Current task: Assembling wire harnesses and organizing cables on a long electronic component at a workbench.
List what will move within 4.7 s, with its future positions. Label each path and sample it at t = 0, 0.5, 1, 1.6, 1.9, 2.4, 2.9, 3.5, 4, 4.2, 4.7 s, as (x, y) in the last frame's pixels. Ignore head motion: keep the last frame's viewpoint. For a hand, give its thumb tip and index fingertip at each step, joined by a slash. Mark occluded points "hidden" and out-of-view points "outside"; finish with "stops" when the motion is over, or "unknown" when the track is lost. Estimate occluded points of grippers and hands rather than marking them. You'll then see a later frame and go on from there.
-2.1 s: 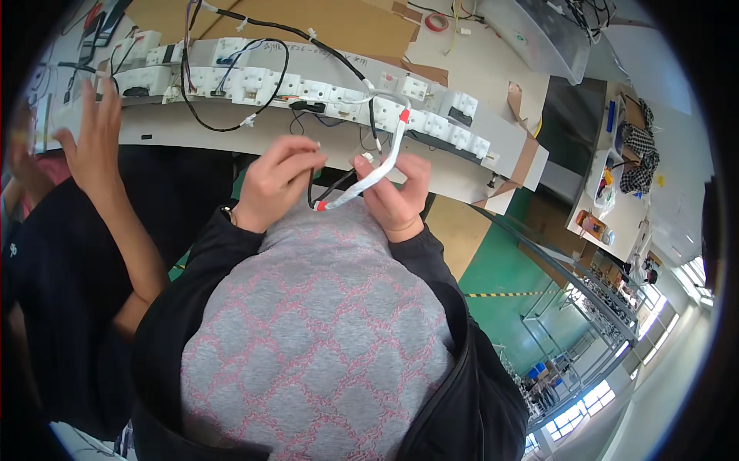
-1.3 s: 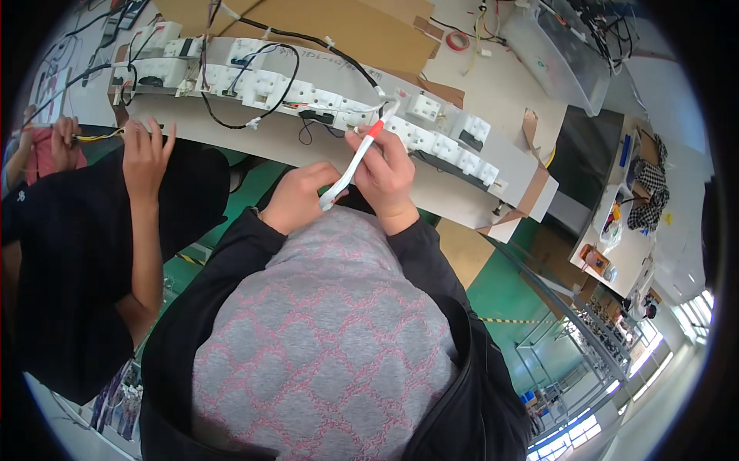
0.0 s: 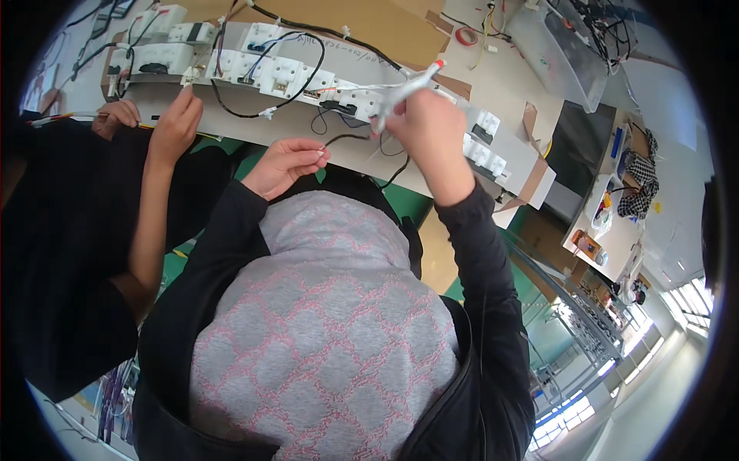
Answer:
black wire harness with white sleeves and red tape: (404, 75) (396, 64) (390, 97) (386, 94) (394, 69) (393, 57) (373, 64) (382, 56) (387, 64) (364, 52) (382, 57)
left hand: (311, 153)/(322, 147) (366, 169)/(373, 160) (326, 175)/(323, 169) (276, 206)/(269, 204) (263, 212)/(265, 213) (242, 232)/(250, 243) (262, 184)/(262, 194) (297, 137)/(285, 125) (246, 173)/(205, 123) (173, 70)/(142, 50) (243, 76)/(199, 66)
right hand: (392, 122)/(404, 115) (388, 172)/(392, 164) (408, 146)/(409, 139) (411, 149)/(408, 146) (404, 148)/(408, 136) (456, 120)/(451, 105) (234, 48)/(201, 58) (308, 105)/(288, 92) (302, 99)/(283, 93) (292, 92)/(276, 90) (295, 91)/(302, 55)

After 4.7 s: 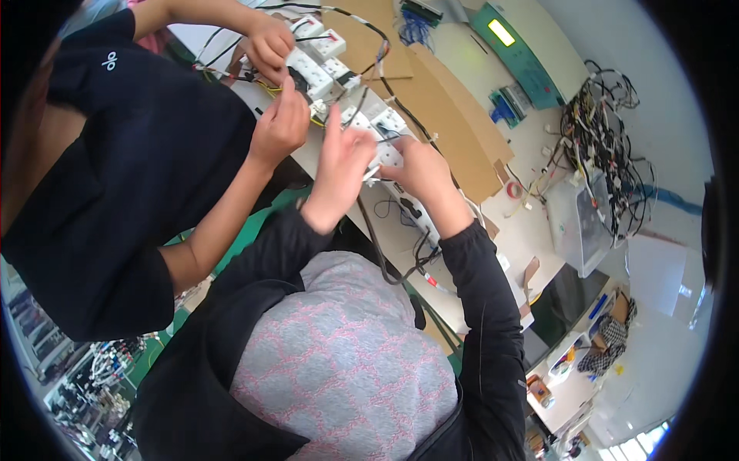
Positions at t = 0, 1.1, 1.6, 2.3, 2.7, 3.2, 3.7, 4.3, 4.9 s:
black wire harness with white sleeves and red tape: (457, 188) (459, 194) (482, 212) (473, 232) (479, 226) (478, 202) (479, 191) (480, 191) (473, 188)
left hand: (370, 146)/(336, 108) (353, 203)/(348, 179) (432, 250)/(461, 254) (438, 288)/(444, 287) (451, 307)/(455, 294) (470, 250)/(472, 248) (468, 238)/(475, 235) (474, 238)/(476, 236) (459, 229)/(468, 229)
right hand: (383, 174)/(401, 150) (468, 181)/(471, 161) (431, 309)/(424, 310) (412, 324)/(408, 315) (453, 310)/(452, 309) (492, 250)/(494, 244) (487, 248)/(491, 243) (486, 251)/(496, 241) (476, 243)/(482, 239)

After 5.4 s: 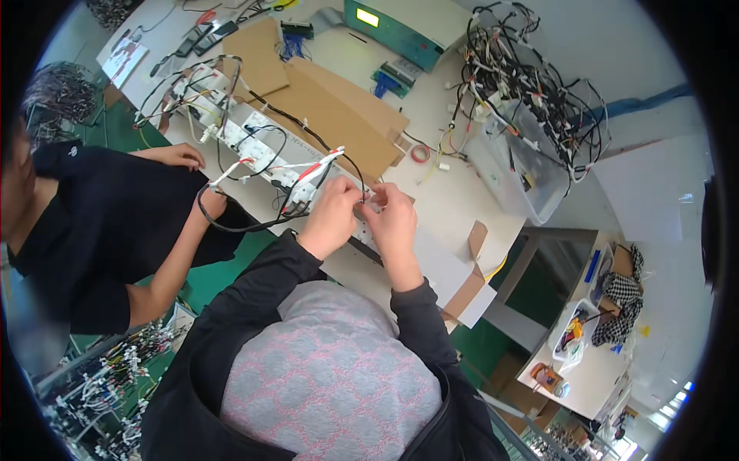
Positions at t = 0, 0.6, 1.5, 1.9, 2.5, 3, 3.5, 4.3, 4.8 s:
black wire harness with white sleeves and red tape: (333, 153) (319, 156) (290, 151) (340, 149) (424, 159) (312, 415) (191, 376) outside outside
left hand: (349, 208)/(361, 199) (309, 263)/(324, 252) (225, 184)/(226, 161) (248, 108)/(252, 112) (154, 167)/(166, 121) (35, 302)/(64, 335) (81, 297)/(113, 281) unknown
right hand: (368, 203)/(378, 189) (413, 260)/(434, 251) (357, 83)/(348, 131) (365, 106)/(365, 147) (581, 347)/(561, 328) (435, 428)/(476, 415) (176, 401)/(172, 385) outside outside

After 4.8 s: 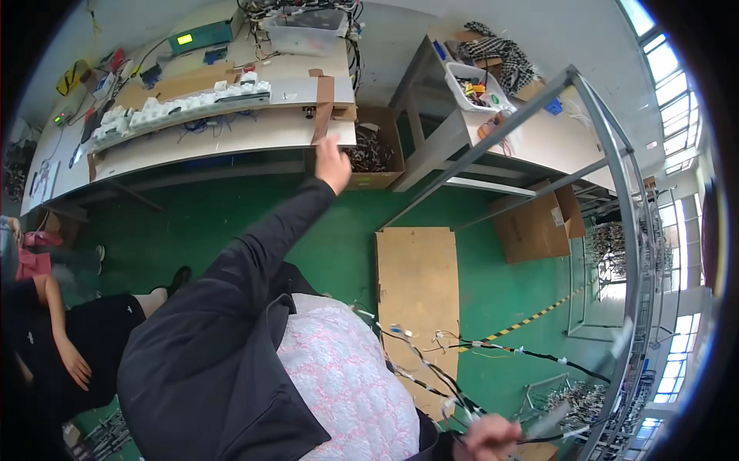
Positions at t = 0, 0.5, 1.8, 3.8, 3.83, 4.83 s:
black wire harness with white sleeves and red tape: (462, 402) (490, 393) hidden hidden hidden hidden
black wire harness with white sleeves and red tape: hidden hidden hidden (193, 46) (194, 49) (151, 67)
left hand: (342, 153)/(339, 137) (314, 131)/(315, 119) (291, 176)/(291, 155) (197, 66)/(208, 70) (197, 66)/(210, 69) (127, 110)/(130, 104)
right hand: (476, 421)/(490, 388) (671, 368)/(665, 375) (449, 296)/(470, 284) (193, 9)/(186, 15) (192, 10)/(184, 16) (139, 115)/(137, 120)

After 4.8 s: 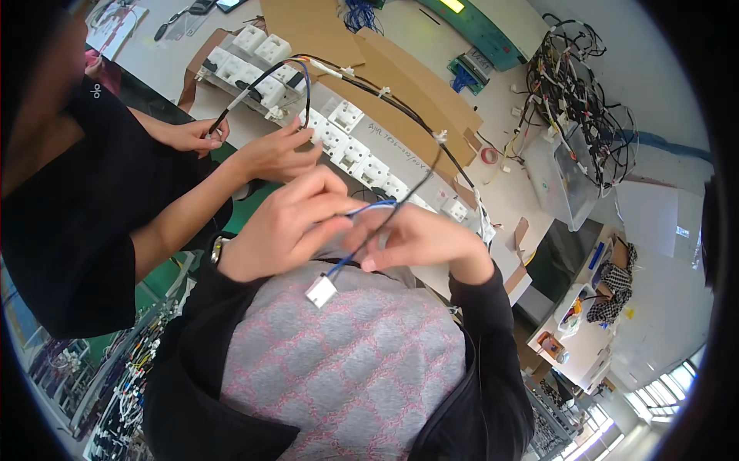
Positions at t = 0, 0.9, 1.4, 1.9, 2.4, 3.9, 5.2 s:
black wire harness with white sleeves and red tape: (441, 141) (438, 141) (439, 147) (434, 157) (430, 164) (470, 196) (474, 160)
left hand: (347, 230)/(359, 212) (331, 140)/(341, 130) (340, 123)/(344, 120) (338, 129)/(337, 111) (326, 132)/(314, 128) (456, 308)/(437, 302) (386, 255)/(387, 247)
right hand: (366, 266)/(353, 252) (320, 181)/(300, 170) (327, 177)/(322, 169) (303, 191)/(297, 180) (323, 154)/(330, 148) (506, 230)/(506, 228) (488, 151)/(487, 142)

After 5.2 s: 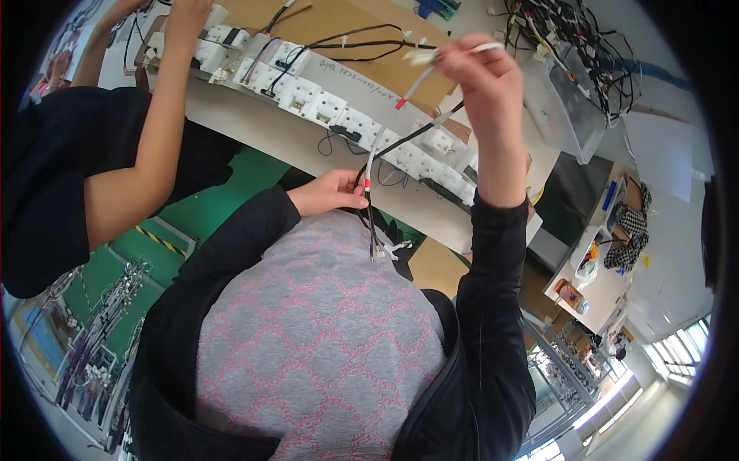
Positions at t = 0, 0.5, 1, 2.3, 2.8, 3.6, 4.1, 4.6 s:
black wire harness with white sleeves and red tape: (445, 75) (425, 69) (436, 96) (413, 59) (417, 73) (417, 74) (420, 80) (415, 84)
left hand: (365, 203)/(366, 194) (357, 210)/(348, 210) (346, 230)/(344, 225) (293, 151)/(291, 150) (296, 156)/(292, 147) (291, 127)/(285, 110) (294, 103)/(292, 94) (283, 146)/(283, 134)
right hand: (452, 54)/(450, 44) (340, 128)/(341, 121) (326, 126)/(333, 119) (333, 117)/(347, 119) (305, 129)/(302, 111) (296, 126)/(294, 110) (307, 110)/(325, 84) (354, 180)/(363, 176)

